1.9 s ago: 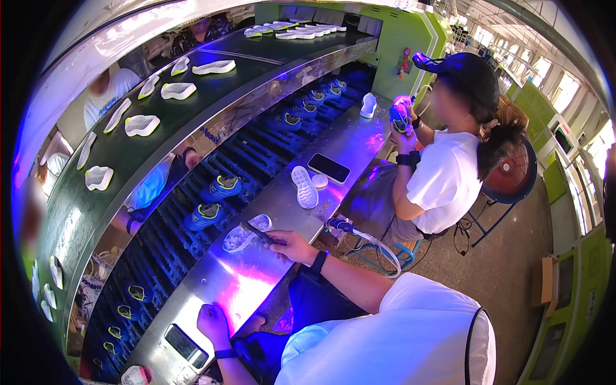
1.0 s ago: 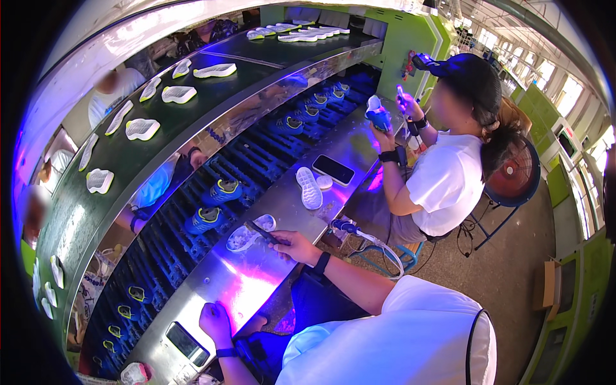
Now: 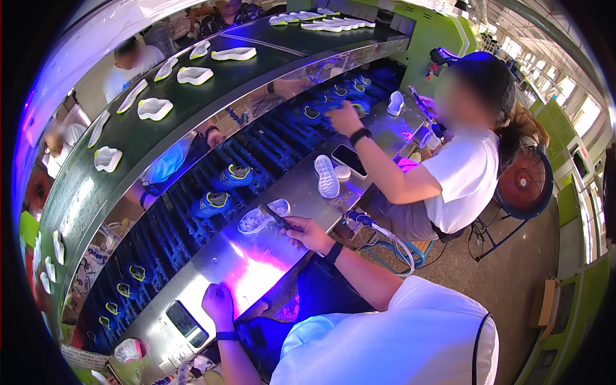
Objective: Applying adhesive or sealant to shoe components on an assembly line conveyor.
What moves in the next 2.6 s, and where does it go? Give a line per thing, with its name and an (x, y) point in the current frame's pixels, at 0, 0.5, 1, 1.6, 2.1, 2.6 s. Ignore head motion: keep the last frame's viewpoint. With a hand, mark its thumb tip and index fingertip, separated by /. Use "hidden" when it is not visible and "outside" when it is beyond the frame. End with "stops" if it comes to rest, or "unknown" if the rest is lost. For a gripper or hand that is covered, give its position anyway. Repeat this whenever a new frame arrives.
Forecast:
black-handled glue brush: (279, 218) (287, 226) (295, 228) (302, 228) (300, 227) (292, 230)
left hand: (223, 284)/(223, 293) (231, 289)/(230, 297) (242, 292)/(241, 299) (247, 293)/(246, 299) (237, 303)/(235, 309) (241, 297)/(239, 300)
right hand: (289, 233)/(283, 220) (296, 239)/(290, 225) (307, 242)/(300, 229) (311, 241)/(305, 228) (312, 240)/(305, 226) (298, 242)/(293, 231)

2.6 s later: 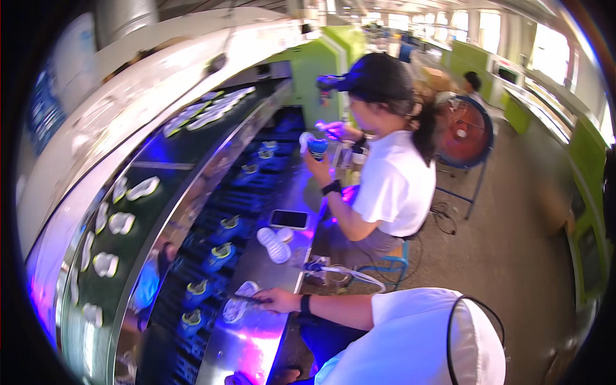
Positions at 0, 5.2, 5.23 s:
left hand: (239, 372)/(239, 377) outside outside
right hand: (263, 307)/(254, 300) (268, 295)/(260, 287) (268, 296)/(260, 288)

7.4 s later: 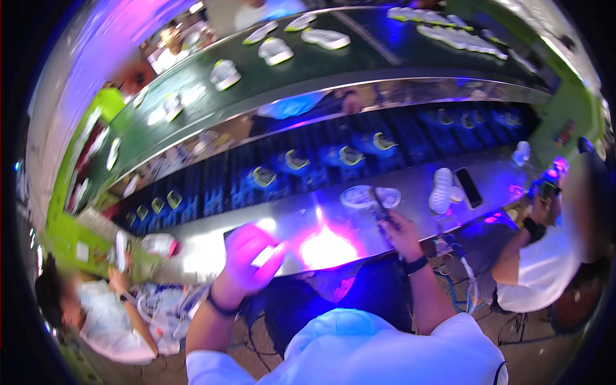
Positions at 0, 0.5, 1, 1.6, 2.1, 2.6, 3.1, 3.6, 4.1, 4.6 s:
black-handled glue brush: (382, 209) (395, 217) (394, 217) (359, 241) (363, 247) (377, 253) (380, 247) (379, 249) (379, 251) (381, 254)
blue shoe upper with yellow trim: (292, 162) (290, 166) (282, 171) (313, 266) (321, 267) (338, 257) (338, 248) (329, 247) stops
left hand: (283, 250)/(275, 243) (296, 156)/(285, 158) (291, 159)/(289, 162) (305, 270)/(311, 263) (315, 275)/(325, 268) (327, 271)/(337, 261) (321, 259)/(335, 246) (318, 262)/(328, 241) (321, 264)/(328, 239) (321, 263)/(326, 235)
right hand: (385, 225)/(384, 215) (398, 231)/(400, 218) (397, 231)/(398, 222) (367, 254)/(364, 235) (370, 258)/(366, 240) (385, 268)/(381, 251) (387, 259)/(383, 243) (384, 261)/(380, 245) (385, 264)/(380, 249) (385, 265)/(382, 250)

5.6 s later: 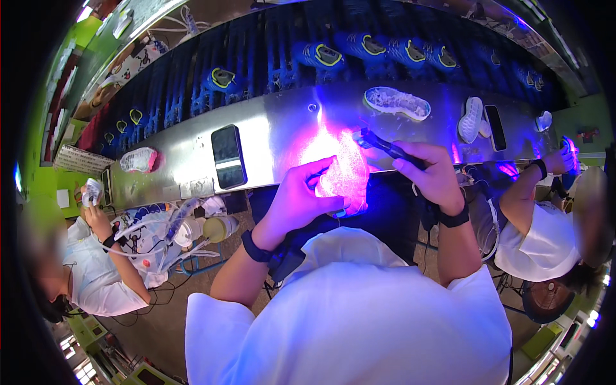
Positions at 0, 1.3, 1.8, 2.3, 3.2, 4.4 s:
black-handled glue brush: (390, 149) (399, 158) (400, 168) (403, 177) (396, 167) (425, 142)
blue shoe upper with yellow trim: (344, 173) (363, 179) (358, 169) (338, 158) (331, 170) (227, 63)
left hand: (349, 203)/(340, 161) (358, 181)/(358, 173) (349, 170)/(347, 158) (338, 153)/(340, 151) (311, 162)/(360, 190) (302, 39)/(305, 24)
right hand: (398, 165)/(395, 143) (407, 175)/(404, 155) (405, 183)/(402, 164) (413, 192)/(410, 172) (396, 177)/(391, 156) (424, 160)/(426, 146)

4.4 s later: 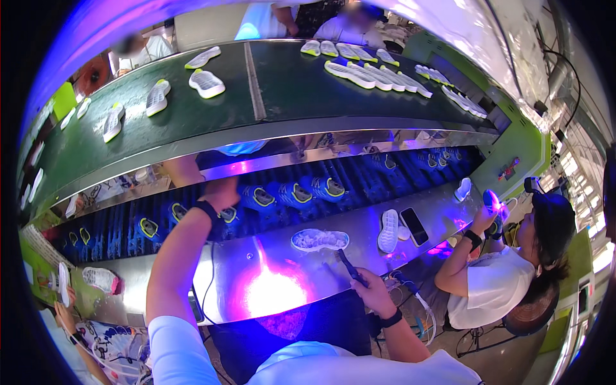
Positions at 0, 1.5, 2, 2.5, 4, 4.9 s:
black-handled glue brush: (351, 269) (342, 284) (326, 290) (334, 292) (338, 294) (336, 280)
blue shoe upper with yellow trim: (259, 199) (298, 323) (296, 323) (303, 310) (288, 305) (304, 304)
left hand: (236, 193)/(238, 178) (285, 320)/(288, 306) (284, 324)/(294, 317) (291, 316)/(302, 306) (284, 318)/(279, 290) (309, 322)/(296, 304)
right hand: (354, 284)/(353, 271) (349, 296)/(343, 276) (334, 299)/(324, 280) (343, 303)/(333, 286) (348, 304)/(337, 287) (343, 291)/(335, 275)

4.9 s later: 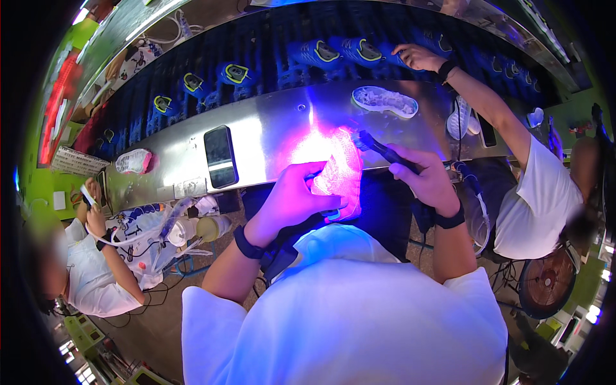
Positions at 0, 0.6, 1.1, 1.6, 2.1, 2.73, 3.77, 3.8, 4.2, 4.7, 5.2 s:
black-handled glue brush: (387, 153) (374, 168) (386, 172) (388, 163) (381, 154) (375, 144) (390, 155) (387, 155) (423, 143) (414, 141) (417, 146)
blue shoe upper with yellow trim: (341, 175) (325, 169) (324, 156) (329, 158) (331, 167) (317, 150) (335, 135) (327, 127) (245, 70) (237, 66) (237, 66)
blue shoe upper with yellow trim: (363, 52) (363, 52) (363, 52) (363, 52) (363, 52) (363, 52) (363, 52) (363, 52) (363, 52) (333, 25) (382, 94)
left hand: (342, 202)/(332, 176) (329, 178)/(331, 171) (327, 158)/(322, 147) (318, 148)/(330, 155) (316, 161)/(347, 167) (318, 164)/(320, 140) (335, 141)/(327, 123) (328, 131)/(322, 119) (251, 57)/(242, 60) (338, 64)/(323, 38) (317, 151)/(339, 120)
right hand: (393, 170)/(387, 147) (383, 183)/(374, 161) (395, 187)/(385, 168) (402, 177)/(396, 154) (387, 168)/(380, 143) (384, 159)/(382, 136) (394, 167)/(390, 149) (394, 170)/(389, 152) (421, 160)/(421, 149) (411, 156)/(412, 145) (415, 160)/(417, 147)

